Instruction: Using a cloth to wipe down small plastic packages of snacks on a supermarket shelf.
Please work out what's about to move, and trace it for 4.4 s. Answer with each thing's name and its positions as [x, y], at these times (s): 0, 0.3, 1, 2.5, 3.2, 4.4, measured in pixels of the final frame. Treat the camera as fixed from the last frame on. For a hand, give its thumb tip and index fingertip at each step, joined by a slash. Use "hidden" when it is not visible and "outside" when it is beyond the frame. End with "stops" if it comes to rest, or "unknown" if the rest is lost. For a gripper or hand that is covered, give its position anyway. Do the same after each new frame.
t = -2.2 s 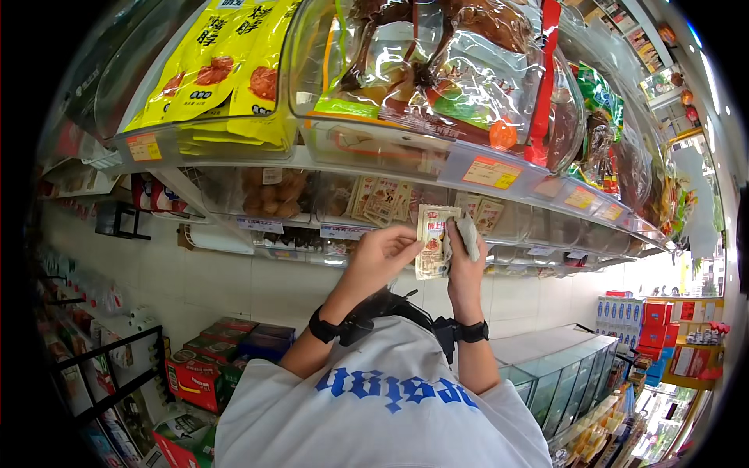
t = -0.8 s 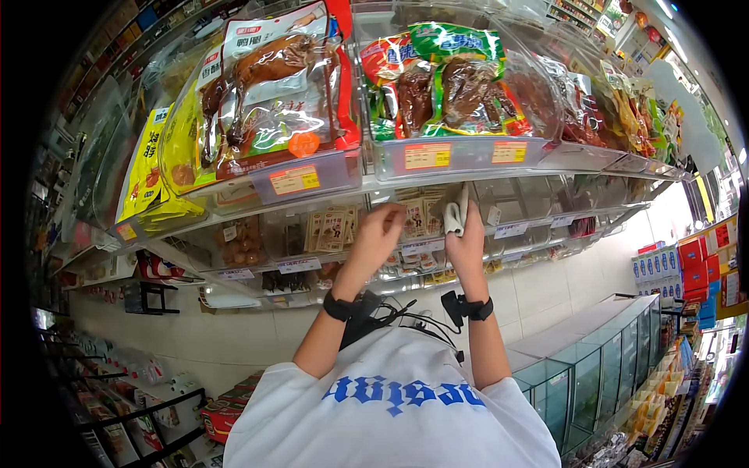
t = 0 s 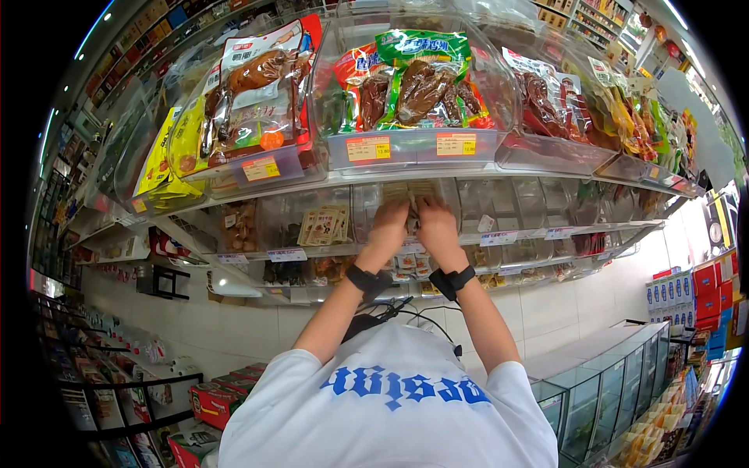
grey cloth: [413, 218] [436, 221] [432, 261] [457, 252] [427, 262] [423, 266]
small cream snack packets: hidden [406, 213] [411, 241] [433, 237] [426, 216] [447, 237]
left hand: [402, 217]/[405, 201] [410, 215]/[411, 192] [414, 215]/[417, 214] [423, 231]/[429, 221] [417, 219]/[438, 211] [416, 218]/[448, 229]
right hand: [422, 216]/[420, 202] [430, 229]/[432, 206] [417, 259]/[415, 248] [442, 258]/[451, 235] [420, 260]/[440, 213] [426, 265]/[430, 226]

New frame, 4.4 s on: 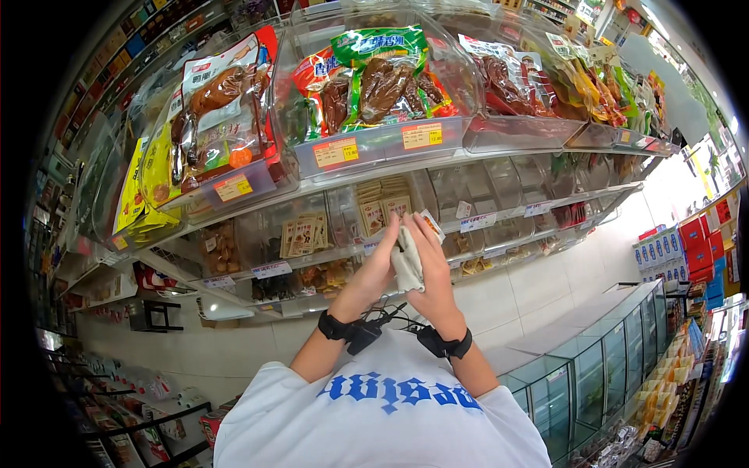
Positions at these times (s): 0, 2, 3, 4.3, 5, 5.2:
grey cloth: [406, 261] [367, 247] [359, 248] [351, 254] [346, 249] [363, 227]
small cream snack packets: [426, 228] [332, 254] [342, 246] [323, 236] [324, 245] [322, 250]
left hand: [392, 214]/[426, 220] [331, 259]/[339, 252] [340, 272]/[343, 269] [316, 255]/[322, 250] [321, 263]/[321, 250] [315, 259]/[316, 250]
right hand: [409, 260]/[407, 220] [361, 240]/[365, 227] [349, 248]/[356, 232] [341, 252]/[344, 240] [337, 252]/[338, 236] [347, 233]/[352, 222]

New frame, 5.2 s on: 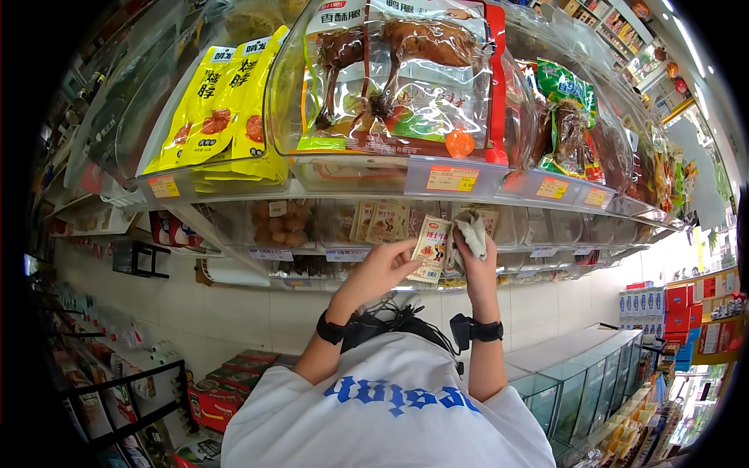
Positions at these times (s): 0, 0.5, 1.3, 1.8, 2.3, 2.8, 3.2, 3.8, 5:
grey cloth: [470, 234] [411, 221] [458, 226] [471, 215] [477, 222] [543, 237] [539, 257] [552, 265] [538, 270]
small cream snack packets: [431, 249] [388, 219] [381, 219] stops
small cream snack packets: hidden hidden hidden hidden hidden [503, 231] [518, 249] [534, 256] [520, 263]
left hand: [421, 257]/[417, 245] [381, 224]/[380, 212] [416, 203]/[418, 196] [464, 226]/[463, 224] [471, 222]/[472, 209] [515, 236]/[504, 230] [526, 260]/[518, 253] [536, 267]/[528, 272] [530, 230]/[537, 245]
right hand: [454, 236]/[457, 225] [415, 235]/[421, 199] [462, 242]/[465, 210] [473, 223]/[477, 197] [488, 233]/[487, 206] [552, 228]/[553, 217] [538, 246]/[532, 235] [553, 252]/[549, 243] [526, 277]/[547, 250]

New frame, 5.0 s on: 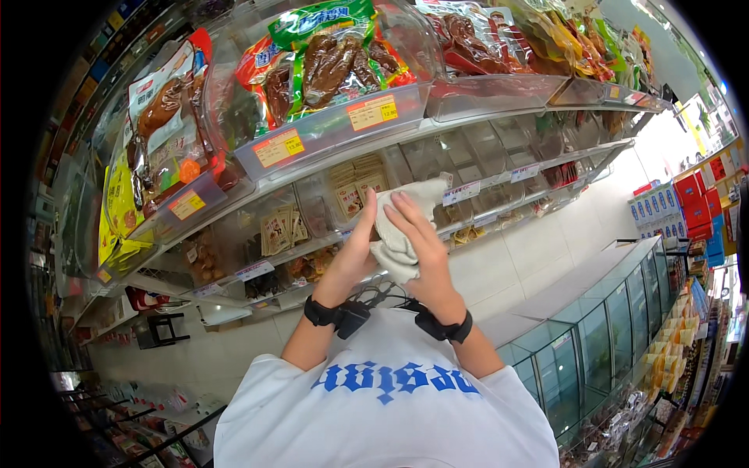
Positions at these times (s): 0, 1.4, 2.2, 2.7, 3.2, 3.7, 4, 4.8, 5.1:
grey cloth: [404, 228] [398, 223] [440, 215] [409, 229] [326, 261] [329, 260] [322, 263] [306, 262] [279, 281]
small cream snack packets: [377, 228] hidden [405, 240] [386, 237] [307, 224] [291, 248] [284, 245] [272, 239] [257, 240]
left hand: [367, 188]/[412, 197] [369, 188]/[405, 185] [404, 231]/[397, 212] [368, 233]/[363, 217] [303, 223]/[327, 221] [267, 230]/[278, 222] [259, 240]/[268, 227] [257, 241]/[262, 226] [256, 241]/[271, 235]
right hand: [397, 241]/[400, 202] [391, 249]/[391, 191] [424, 214]/[433, 196] [394, 228]/[397, 209] [337, 263]/[313, 230] [316, 262]/[320, 245] [309, 261]/[310, 238] [293, 266]/[293, 243] [282, 273]/[269, 254]

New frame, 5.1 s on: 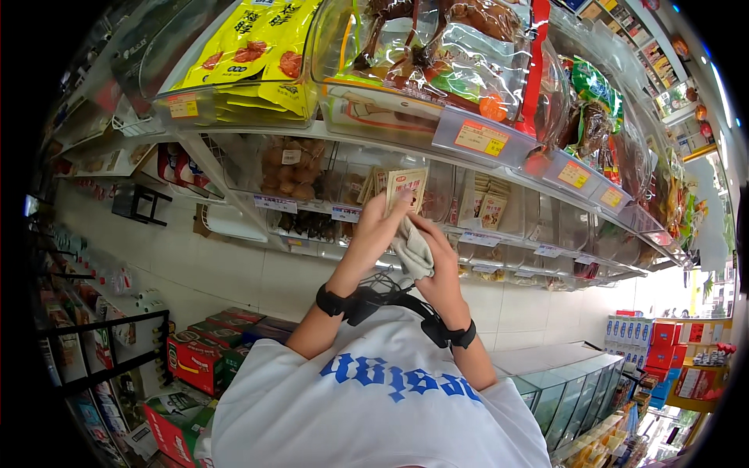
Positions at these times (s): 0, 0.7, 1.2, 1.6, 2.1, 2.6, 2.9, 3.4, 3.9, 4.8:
grey cloth: [411, 248] [448, 219] [392, 211] [436, 224] [479, 205] [502, 213] [517, 219] [545, 229] [556, 269] [544, 278]
small cream snack packets: hidden hidden hidden hidden hidden hidden hidden [514, 215] [533, 257] [519, 268]
left hand: [408, 195]/[413, 196] [393, 195]/[390, 178] [384, 196]/[390, 185] [384, 197]/[387, 186] [490, 193]/[493, 184] [489, 188]/[481, 189] [488, 188]/[483, 180] [517, 229]/[508, 218] [551, 280]/[548, 269] [583, 401]/[594, 387]
right hand: [416, 242]/[420, 217] [440, 209]/[448, 195] [398, 216]/[397, 200] [438, 221]/[435, 207] [478, 210]/[496, 185] [472, 205]/[483, 195] [479, 205]/[487, 195] [542, 228]/[550, 215] [548, 269]/[553, 256] [534, 279]/[543, 266]

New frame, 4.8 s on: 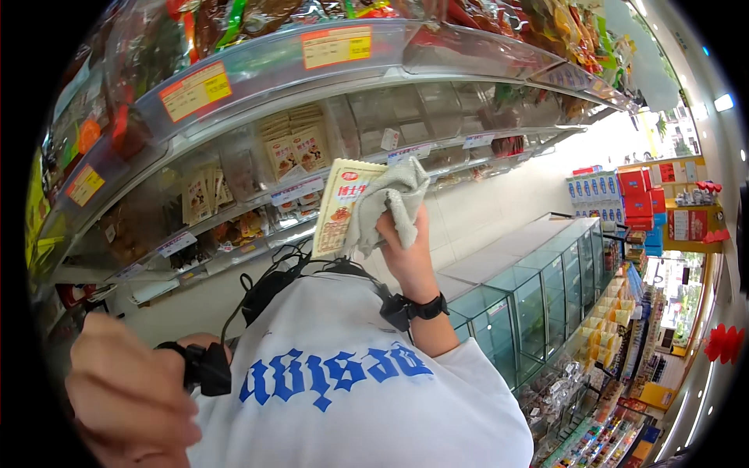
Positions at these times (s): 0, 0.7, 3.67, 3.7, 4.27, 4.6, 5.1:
grey cloth: [390, 202] [397, 200] [388, 183] [391, 182] [378, 201] [289, 249] [323, 196]
small cream snack packets: [343, 207] [358, 201] [315, 201] [314, 202] [340, 207] [275, 188] [291, 205]
left hand: outside outside [291, 197]/[292, 190] [289, 197]/[291, 190] [307, 217]/[304, 211] [239, 172]/[298, 163] [265, 193]/[298, 175]
right hand: [371, 212]/[384, 187] [382, 210]/[401, 182] [374, 187]/[385, 161] [380, 185]/[389, 160] [361, 200]/[374, 188] [281, 262]/[276, 204] [314, 205]/[319, 157]

